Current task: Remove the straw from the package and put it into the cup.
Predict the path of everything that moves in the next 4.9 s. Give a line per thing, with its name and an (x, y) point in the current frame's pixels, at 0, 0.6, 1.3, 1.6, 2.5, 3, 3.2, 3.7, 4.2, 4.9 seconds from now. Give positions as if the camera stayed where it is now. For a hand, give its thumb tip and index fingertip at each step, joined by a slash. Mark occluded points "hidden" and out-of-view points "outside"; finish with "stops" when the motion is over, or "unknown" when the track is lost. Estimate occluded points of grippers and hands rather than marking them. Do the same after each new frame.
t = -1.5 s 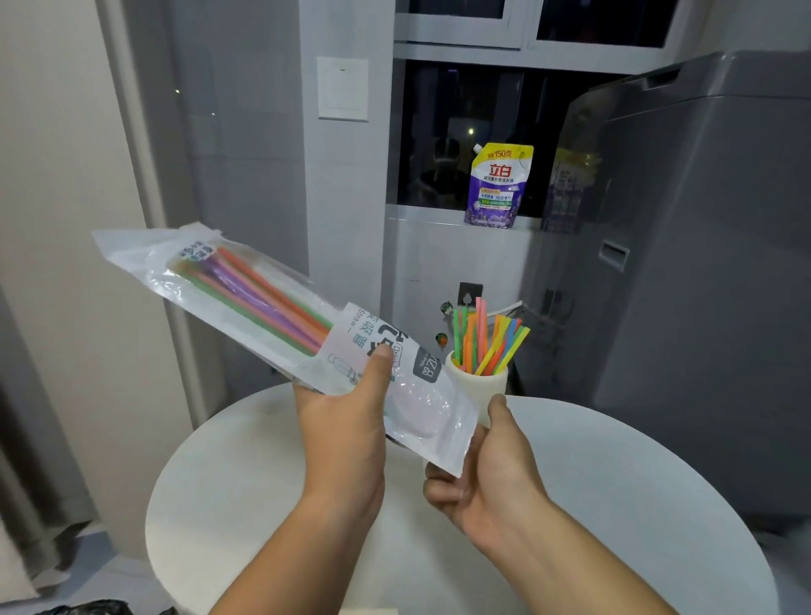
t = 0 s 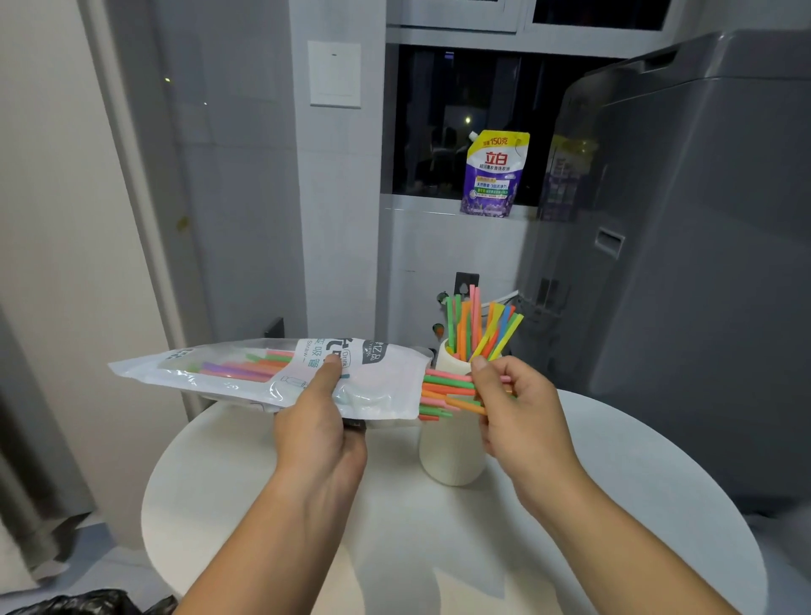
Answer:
plastic straw package: (279, 377) (278, 379) (256, 385) (263, 382) (286, 385) (289, 385) (291, 385) (289, 384) (281, 379) (281, 378)
bunch of pink, orange and green straws: (367, 377) (408, 375) (565, 301) (592, 289) (565, 276) (507, 289) (492, 309) (471, 339) hidden hidden
left hand: (347, 354)/(329, 343) (343, 356)/(326, 345) (323, 358)/(310, 352) (327, 356)/(313, 349) (353, 364)/(339, 355) (353, 363)/(339, 353) (354, 364)/(339, 354) (353, 364)/(337, 354) (345, 355)/(332, 347) (347, 356)/(330, 345)
right hand: (474, 355)/(467, 389) (478, 351)/(486, 386) (632, 245)/(654, 278) (651, 230)/(675, 263) (597, 209)/(632, 231) (503, 235)/(529, 243) (478, 275)/(503, 285) (467, 313)/(467, 277) (492, 322)/(481, 376) (466, 355)/(469, 385)

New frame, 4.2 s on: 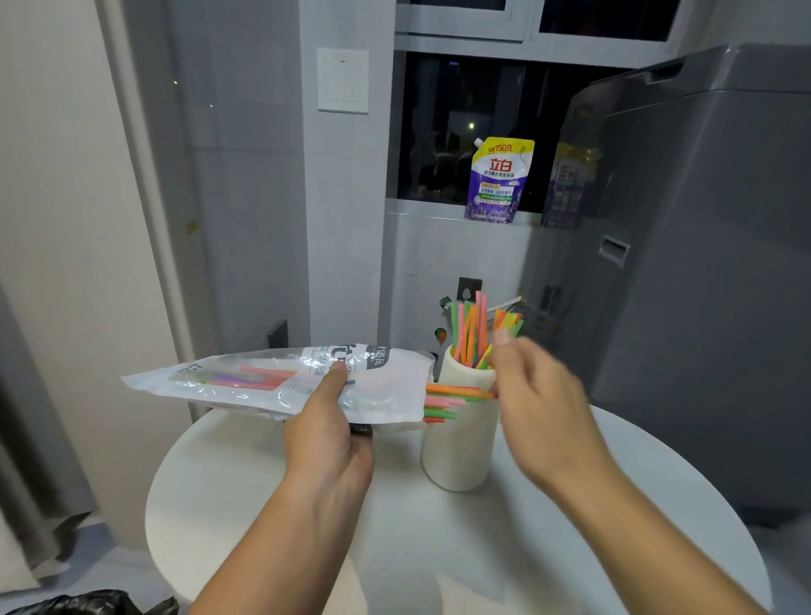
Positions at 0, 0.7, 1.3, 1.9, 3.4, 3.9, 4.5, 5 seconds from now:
plastic straw package: (288, 383) (288, 381) (275, 387) (264, 392) (279, 389) (283, 389) (285, 386) (289, 374)
bunch of orange, red, green and pink straws: hidden (407, 388) (514, 349) (599, 307) (551, 284) (504, 324) (487, 340) hidden
left hand: (351, 360)/(338, 351) (353, 361)/(337, 349) (338, 364)/(325, 355) (330, 367)/(318, 361) (340, 368)/(327, 363) (341, 369)/(331, 364) (343, 363)/(328, 355) (355, 349)/(342, 340)
right hand: (499, 329)/(487, 383) (472, 362)/(475, 391) (580, 307)/(591, 337) (677, 244)/(691, 284) (563, 224)/(597, 238) (482, 255)/(508, 279) (501, 254)/(494, 262) (450, 378)/(442, 409)

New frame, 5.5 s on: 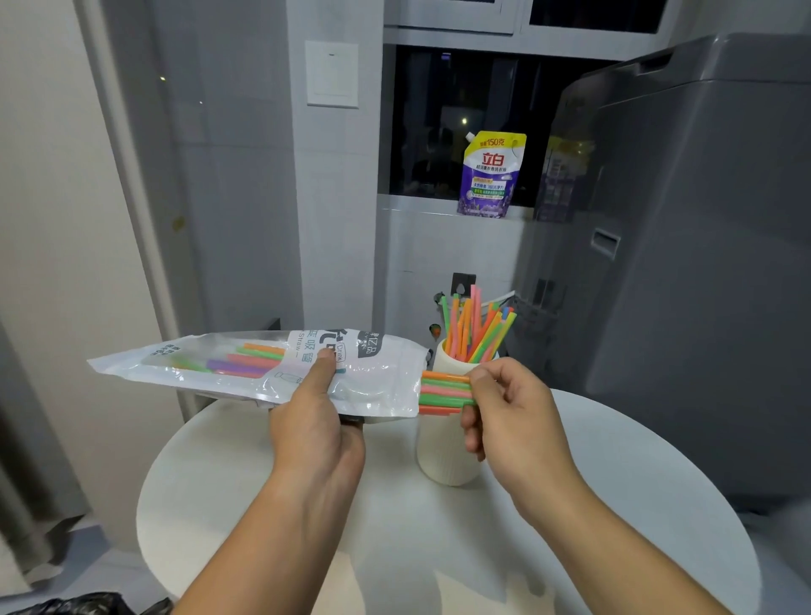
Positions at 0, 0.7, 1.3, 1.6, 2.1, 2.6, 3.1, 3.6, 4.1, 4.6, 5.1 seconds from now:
plastic straw package: (269, 369) (281, 377) (258, 376) (268, 378) (285, 381) (288, 387) (274, 388) (274, 384) (276, 386) (254, 391) (262, 392)
bunch of orange, green, yellow and pink straws: (361, 380) (393, 384) (394, 384) (414, 369) (431, 379) (452, 368) (484, 359) (488, 357) (524, 335) (566, 308) (603, 244)
left hand: (339, 347)/(322, 336) (348, 356)/(335, 342) (331, 352)/(318, 345) (334, 355)/(323, 347) (349, 362)/(338, 352) (349, 366)/(343, 357) (334, 366)/(321, 357) (338, 363)/(323, 356) (335, 367)/(320, 358) (316, 365)/(307, 357) (322, 368)/(315, 358)
right hand: (480, 372)/(466, 393) (464, 361)/(458, 384) (463, 362)/(451, 390) (493, 337)/(495, 379) (480, 337)/(457, 356) (512, 320)/(460, 322) (532, 311)/(493, 332) (500, 325)/(500, 336) (553, 295)/(524, 317) (605, 263)/(577, 288) (620, 192)/(606, 228)

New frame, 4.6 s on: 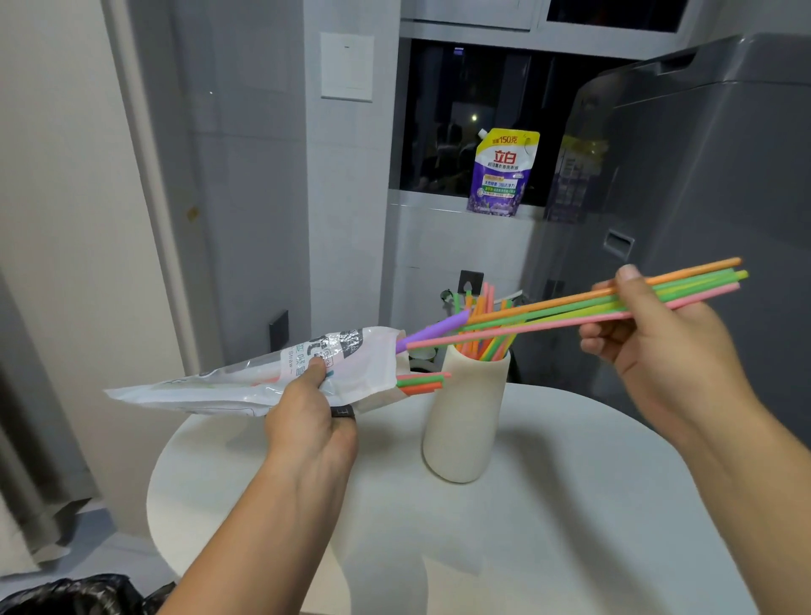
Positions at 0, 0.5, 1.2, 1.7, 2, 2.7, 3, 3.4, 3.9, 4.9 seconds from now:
plastic straw package: (266, 382) (274, 383) (275, 381) (277, 381) (279, 381) (279, 379) (281, 378) (281, 377) (280, 379) (296, 364)
bunch of orange, green, yellow and pink straws: (583, 308) (623, 244) (545, 232) (526, 245) (523, 247) (508, 278) (509, 278) (492, 307) (476, 328) hidden
left hand: (327, 358)/(319, 350) (333, 361)/(326, 351) (334, 361)/(323, 352) (336, 362)/(327, 353) (338, 362)/(326, 354) (338, 361)/(327, 352) (337, 361)/(325, 353) (338, 359)/(327, 351) (340, 360)/(331, 351) (362, 346)/(351, 336)
right hand: (625, 264)/(596, 289) (644, 193)/(627, 228) (531, 184)/(537, 206) (509, 210)/(517, 230) (502, 210)/(513, 226) (483, 266)/(493, 283) (487, 250)/(514, 210) (492, 255)/(484, 248) (471, 305)/(470, 283) (456, 365)/(449, 383)

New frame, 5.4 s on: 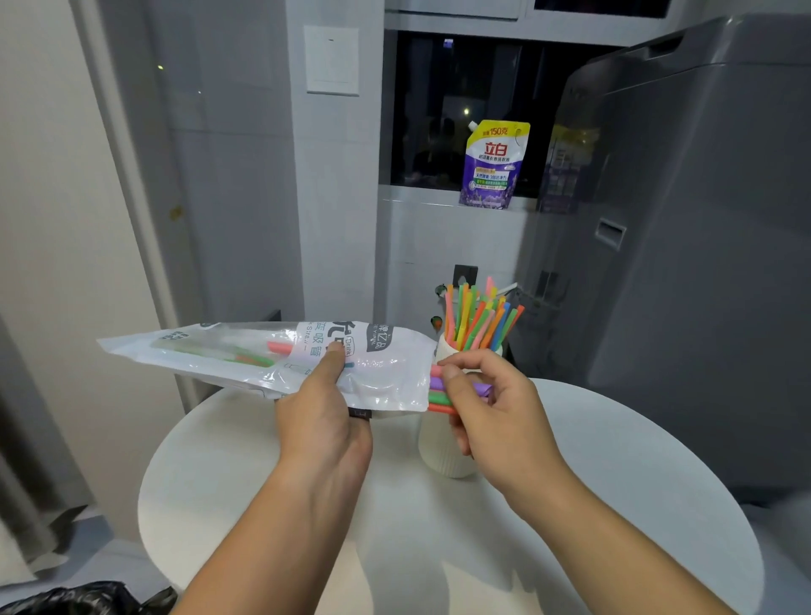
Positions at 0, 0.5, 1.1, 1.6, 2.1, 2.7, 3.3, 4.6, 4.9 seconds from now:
plastic straw package: (276, 361) (269, 362) (270, 362) (267, 363) (284, 363) (270, 370) (263, 371) (281, 372) (281, 371)
bunch of pink, purple and green straws: (383, 372) (391, 375) (411, 371) (409, 371) (412, 364) (452, 341) (618, 203) (532, 210) (517, 217)
left hand: (350, 341)/(337, 329) (346, 338)/(327, 326) (345, 338)/(328, 327) (342, 341)/(327, 332) (350, 342)/(340, 333) (332, 345)/(325, 338) (321, 343)/(309, 334) (337, 350)/(331, 339) (339, 349)/(331, 338)
right hand: (446, 365)/(438, 373) (452, 361)/(445, 380) (467, 343)/(460, 373) (474, 339)/(466, 377) (475, 338)/(462, 362) (515, 302)/(519, 324) (723, 73)/(725, 134) (525, 148)/(558, 156) (509, 159)/(540, 161)

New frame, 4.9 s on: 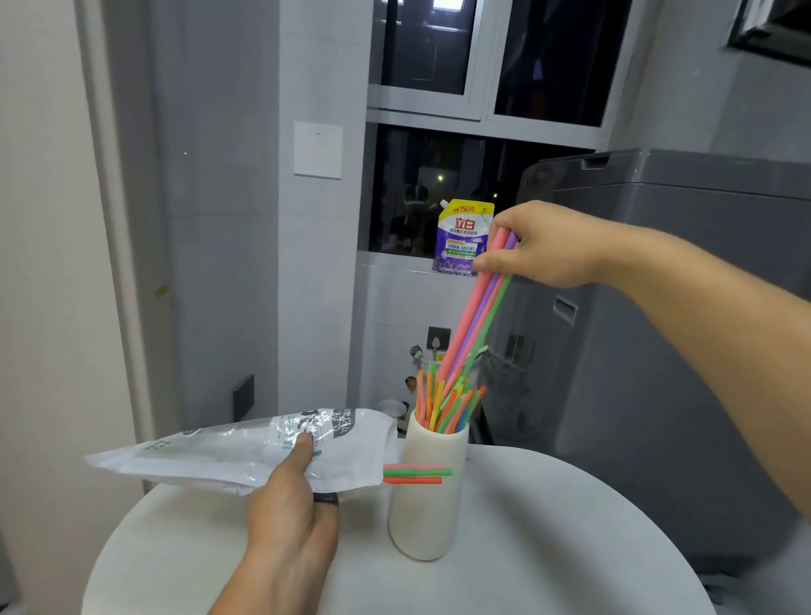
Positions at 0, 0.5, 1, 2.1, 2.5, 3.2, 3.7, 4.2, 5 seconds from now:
plastic straw package: (253, 453) (254, 452) (256, 452) (258, 452) (260, 452) (247, 429) (240, 427) (248, 427) (241, 436)
bunch of pink, purple and green straws: (475, 314) (457, 343) (456, 348) (437, 385) (433, 401) hidden hidden hidden hidden
bunch of pink, green and red straws: (351, 473) (353, 473) (355, 474) (354, 474) (356, 474) (326, 454) (355, 449) (359, 455) (463, 425)
left hand: (313, 430)/(305, 417) (314, 429)/(306, 415) (315, 431)/(306, 419) (317, 430)/(307, 417) (320, 429)/(308, 417) (316, 409)/(308, 394) (312, 401)/(302, 383) (320, 403)/(309, 384) (312, 411)/(300, 395)
right hand: (467, 266)/(494, 266) (443, 308)/(467, 309) (444, 317)/(467, 316) (419, 356)/(423, 335) (415, 373)/(416, 338) (415, 439)/(403, 474) (442, 419)/(430, 447) (435, 426)/(421, 449) (521, 371)/(505, 411)

